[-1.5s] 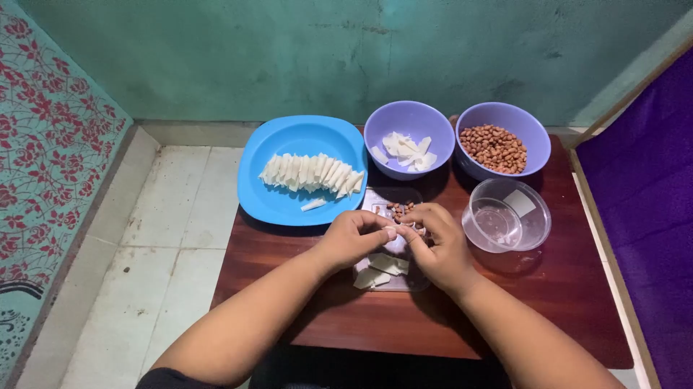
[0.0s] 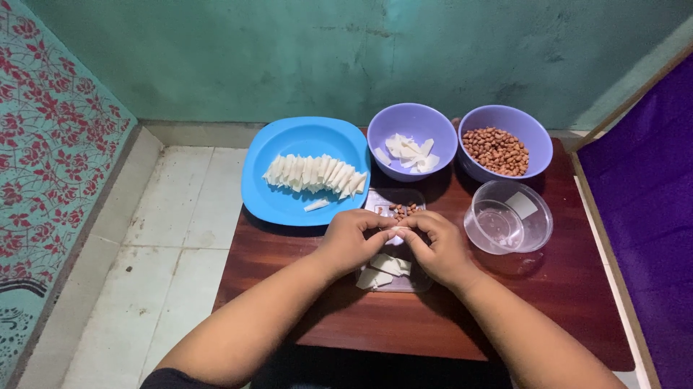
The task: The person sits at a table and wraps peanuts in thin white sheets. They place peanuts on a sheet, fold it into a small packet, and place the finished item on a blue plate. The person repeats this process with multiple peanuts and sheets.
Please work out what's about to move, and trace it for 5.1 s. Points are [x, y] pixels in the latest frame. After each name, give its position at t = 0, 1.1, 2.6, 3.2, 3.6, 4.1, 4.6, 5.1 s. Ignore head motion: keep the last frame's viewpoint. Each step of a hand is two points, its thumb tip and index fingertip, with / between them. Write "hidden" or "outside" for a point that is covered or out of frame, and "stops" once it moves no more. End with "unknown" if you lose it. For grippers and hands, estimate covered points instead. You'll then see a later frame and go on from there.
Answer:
small rolled white packet: [394, 230] [396, 229] [314, 197] [309, 202] stops
left hand: [389, 235]/[394, 224] [388, 234]/[392, 224] [303, 201]/[304, 194] [380, 227]/[387, 219] [375, 223]/[382, 212] [376, 232]/[379, 226] [380, 227]/[383, 224] [383, 225]/[388, 220]
right hand: [399, 232]/[398, 227] [400, 233]/[402, 217] [405, 224]/[403, 209] [412, 224]/[408, 203] [410, 223]/[405, 198] [391, 268]/[394, 255] [391, 261]/[392, 256] [390, 257]/[389, 250]

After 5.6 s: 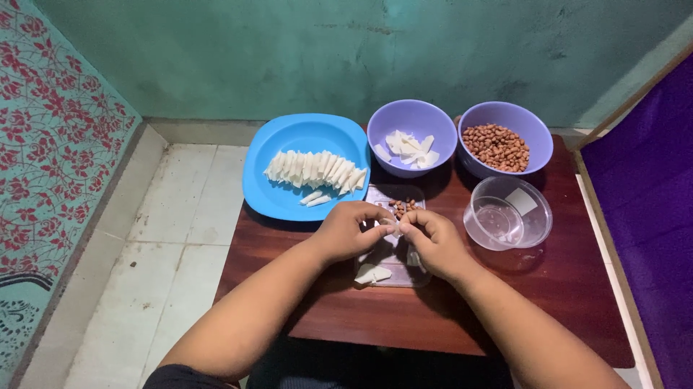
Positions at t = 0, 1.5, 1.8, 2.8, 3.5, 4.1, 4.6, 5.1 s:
thin white wrapper sheet: [394, 228] [393, 225] [395, 224] [376, 206] [378, 205] [392, 211] [392, 218] [392, 218]
left hand: [388, 228]/[392, 219] [382, 207]/[386, 214] [383, 210]/[387, 212] [377, 202]/[373, 193] [373, 203]/[378, 193] [381, 212]/[383, 203] [381, 218]/[385, 209] [391, 229]/[393, 218]
right hand: [400, 229]/[401, 236] [409, 222]/[402, 226] [405, 221]/[401, 219] [367, 281]/[370, 261] [422, 235]/[417, 227] [402, 224]/[402, 219] [401, 228]/[407, 222] [403, 225]/[408, 217]

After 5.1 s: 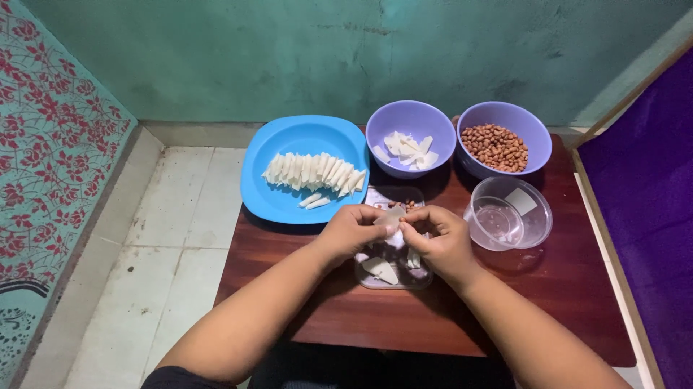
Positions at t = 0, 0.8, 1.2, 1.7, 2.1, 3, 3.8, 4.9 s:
right hand: [401, 227]/[406, 218] [396, 231]/[397, 227] [396, 232]/[394, 223] [396, 230]/[399, 226] [398, 228]/[400, 227] [396, 234]/[398, 227] [394, 233]/[396, 229] [399, 226]/[403, 224]

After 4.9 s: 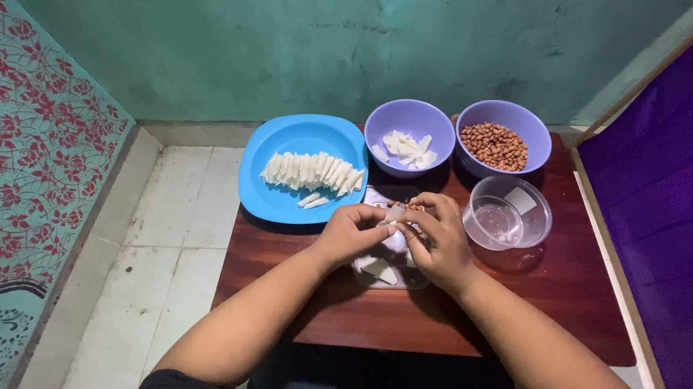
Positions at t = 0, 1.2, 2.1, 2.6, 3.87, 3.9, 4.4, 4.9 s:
left hand: [389, 233]/[391, 219] [386, 225]/[390, 221] [393, 230]/[394, 222] [389, 219]/[387, 212] [384, 214]/[387, 212] [384, 214]/[387, 212] [383, 211]/[386, 209] [387, 223]/[389, 217]
right hand: [398, 225]/[402, 222] [398, 229]/[398, 203] [398, 227]/[398, 223] [396, 229]/[392, 214] [405, 242]/[401, 203] [405, 241]/[403, 201] [408, 231]/[408, 197] [390, 235]/[395, 217]

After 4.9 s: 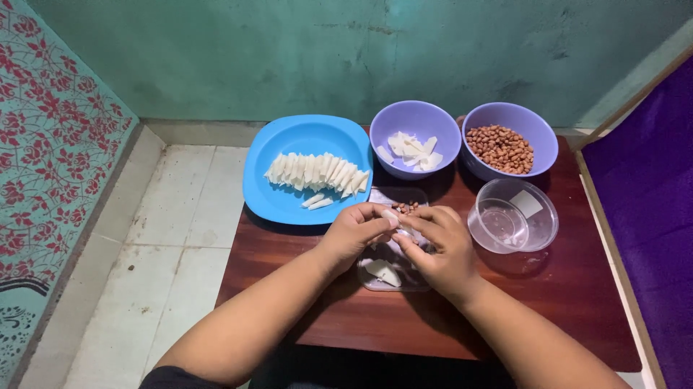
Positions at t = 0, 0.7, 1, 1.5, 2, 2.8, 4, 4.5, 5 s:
thin white wrapper sheet: [391, 218] [396, 230] [396, 227] [315, 202] [322, 198] [317, 203] stops
triangular folded white sheet: [382, 271] [382, 271] [382, 271] [382, 271] [382, 271] [388, 253] [369, 225] [373, 214] [396, 269]
small folded white sheet strip: [416, 260] [416, 260] [416, 260] [416, 260] [416, 260] [414, 241] [415, 235] [416, 231] [414, 229]
left hand: [391, 223]/[393, 218] [395, 232]/[399, 223] [386, 232]/[390, 222] [305, 202]/[306, 199] [320, 193]/[317, 188] [386, 259]/[386, 253] [378, 224]/[383, 218] [378, 219]/[377, 214] [393, 275]/[397, 268]
right hand: [395, 236]/[400, 218] [400, 232]/[402, 227] [399, 232]/[398, 221] [402, 224]/[404, 205] [416, 225]/[410, 216] [421, 247]/[420, 236] [424, 241]/[424, 236] [416, 234]/[419, 229] [416, 228]/[419, 226]

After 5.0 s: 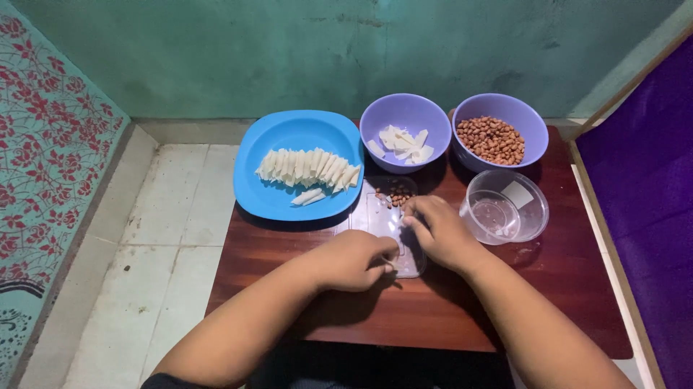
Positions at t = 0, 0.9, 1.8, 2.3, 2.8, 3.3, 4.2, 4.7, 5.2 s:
triangular folded white sheet: [388, 261] [371, 211] [373, 213] [374, 209] [371, 223] [375, 223] [374, 254] [385, 233] [389, 222]
small folded white sheet strip: [404, 221] hidden hidden hidden hidden hidden [392, 256] stops
clear rectangular plastic lid: [387, 227] [390, 245] [391, 245] [390, 246] [395, 248] stops
left hand: [385, 268]/[389, 261] [375, 216]/[375, 213] [376, 215]/[376, 214] [375, 214]/[374, 213] [373, 231]/[373, 225] [378, 226]/[377, 224] [364, 252]/[368, 250] [369, 243]/[374, 236] [379, 222]/[384, 212]
right hand: [407, 221]/[410, 218] [394, 236]/[398, 235] [416, 217]/[418, 217] [412, 233]/[415, 228] [419, 232]/[421, 226] [416, 227]/[414, 223] [431, 246]/[427, 245] [418, 238]/[411, 236] [410, 240]/[397, 230]

